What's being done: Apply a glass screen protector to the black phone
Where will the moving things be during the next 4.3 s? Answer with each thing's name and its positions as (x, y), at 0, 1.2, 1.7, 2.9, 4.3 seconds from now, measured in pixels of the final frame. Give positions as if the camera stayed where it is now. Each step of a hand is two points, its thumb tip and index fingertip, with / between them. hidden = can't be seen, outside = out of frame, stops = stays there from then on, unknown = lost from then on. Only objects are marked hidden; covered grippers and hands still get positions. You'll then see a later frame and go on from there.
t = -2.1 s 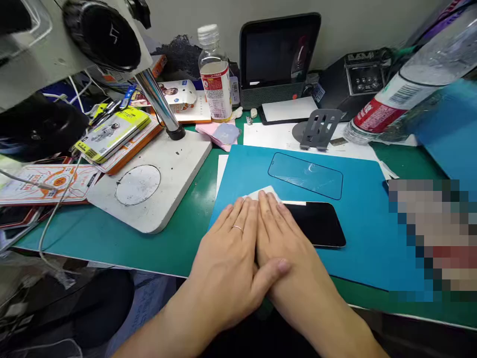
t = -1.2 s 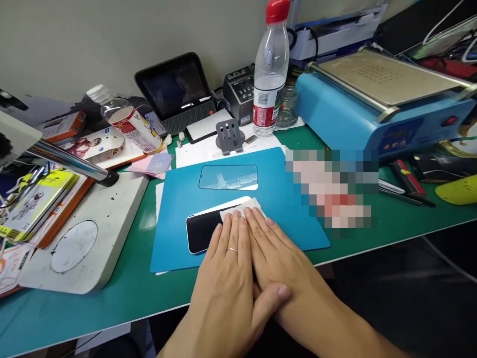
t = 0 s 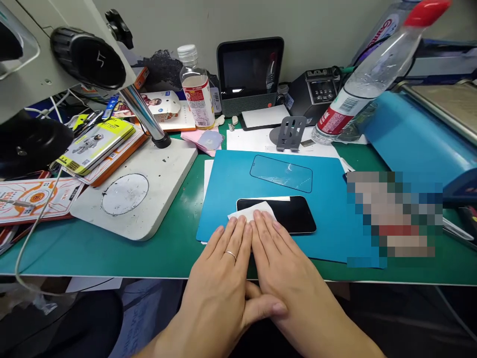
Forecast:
white cleaning cloth: (252, 214) (265, 202) (311, 225) (250, 226) (311, 200)
left hand: (286, 299)/(253, 226) (271, 270)/(256, 210) outside/(296, 227) (298, 330)/(255, 231) (337, 263)/(290, 202)
right hand: (243, 261)/(246, 221) (236, 246)/(248, 204) (287, 277)/(293, 231) (247, 269)/(248, 230) (278, 233)/(282, 200)

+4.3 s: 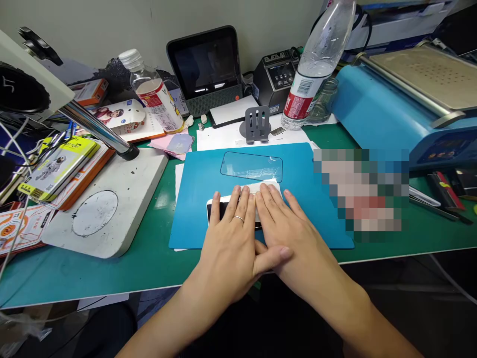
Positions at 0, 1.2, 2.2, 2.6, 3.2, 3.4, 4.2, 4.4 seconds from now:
white cleaning cloth: (261, 191) (214, 237) (181, 172) (185, 170) stops
black-edged glass screen protector: (251, 166) (251, 166) (239, 154) (226, 154) (228, 161) (225, 168) (211, 179) (210, 182)
left hand: (295, 249)/(258, 193) (203, 274)/(199, 228) (202, 173)/(201, 156) (231, 208)/(211, 153) (227, 205)/(227, 167) (172, 191)/(232, 205) (171, 164)/(210, 220) (171, 165)/(212, 221)
right hand: (247, 226)/(252, 192) (244, 234)/(228, 226) (233, 170)/(228, 137) (226, 173)/(215, 124) (230, 175)/(221, 117) (287, 129)/(249, 93) (236, 177)/(220, 134) (238, 176)/(222, 135)

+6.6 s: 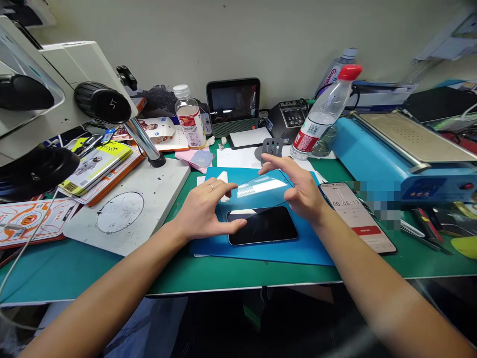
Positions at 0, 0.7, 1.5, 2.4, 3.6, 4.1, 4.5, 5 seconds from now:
black-edged glass screen protector: (256, 195) (268, 222) (264, 222) stops
left hand: (244, 218)/(239, 190) (255, 243)/(251, 211) (250, 248)/(247, 212) (251, 247)/(250, 214) (243, 244)/(251, 212) unknown
right hand: (288, 195)/(258, 154) (285, 235)/(300, 181) (282, 235)/(283, 190) (284, 240)/(289, 188) (291, 236)/(289, 198) stops

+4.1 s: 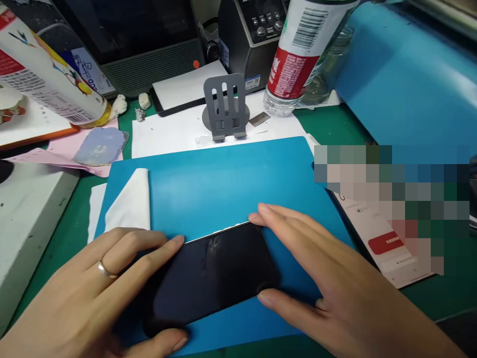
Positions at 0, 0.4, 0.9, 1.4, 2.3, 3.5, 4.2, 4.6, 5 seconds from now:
black-edged glass screen protector: (212, 274) (213, 273) (215, 268) (215, 262) (216, 260) stops
right hand: (266, 278)/(256, 208) (268, 278)/(257, 207) (263, 276)/(253, 206) (261, 276)/(250, 207) (260, 274)/(247, 213) (259, 282)/(248, 209) (260, 280)/(249, 209) (257, 282)/(247, 207) (255, 282)/(245, 206)

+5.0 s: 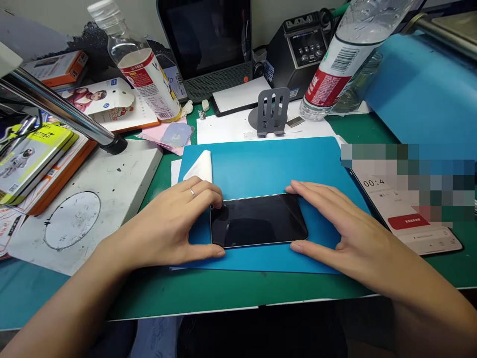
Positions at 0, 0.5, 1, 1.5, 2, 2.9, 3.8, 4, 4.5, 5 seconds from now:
white cleaning cloth: (200, 167) (200, 167) (200, 167) (200, 167) (197, 173) (226, 203) (268, 212) (244, 215) (240, 219) (227, 223)
left hand: (226, 248)/(219, 214) (226, 250)/(223, 213) (225, 246)/(226, 212) (218, 245)/(227, 199) (201, 193)/(200, 173) (240, 280)/(239, 205) (353, 339)/(291, 220) (308, 321)/(266, 223) (315, 328)/(264, 229) (297, 328)/(250, 235)
right hand: (293, 236)/(287, 182) (292, 235)/(285, 183) (292, 235)/(286, 183) (290, 232)/(283, 183) (288, 234)/(282, 184) (290, 237)/(281, 183) (307, 246)/(287, 183) (308, 246)/(287, 183) (322, 249)/(286, 183) (334, 248)/(287, 181)

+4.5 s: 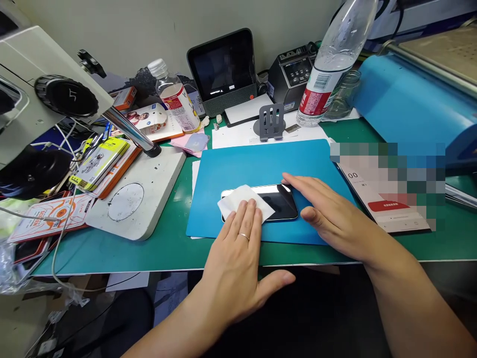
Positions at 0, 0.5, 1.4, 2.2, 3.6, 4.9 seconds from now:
white cleaning cloth: (245, 205) (235, 208) (235, 203) (245, 199) (219, 214) (236, 211)
left hand: (299, 276)/(263, 210) (285, 275)/(252, 214) (267, 248)/(250, 204) (274, 239)/(258, 200) (216, 254)/(229, 220) (250, 247)/(261, 214)
right hand: (299, 214)/(280, 175) (304, 210)/(281, 173) (307, 211)/(282, 174) (303, 213)/(281, 175) (301, 214)/(280, 175) (310, 216)/(281, 175)

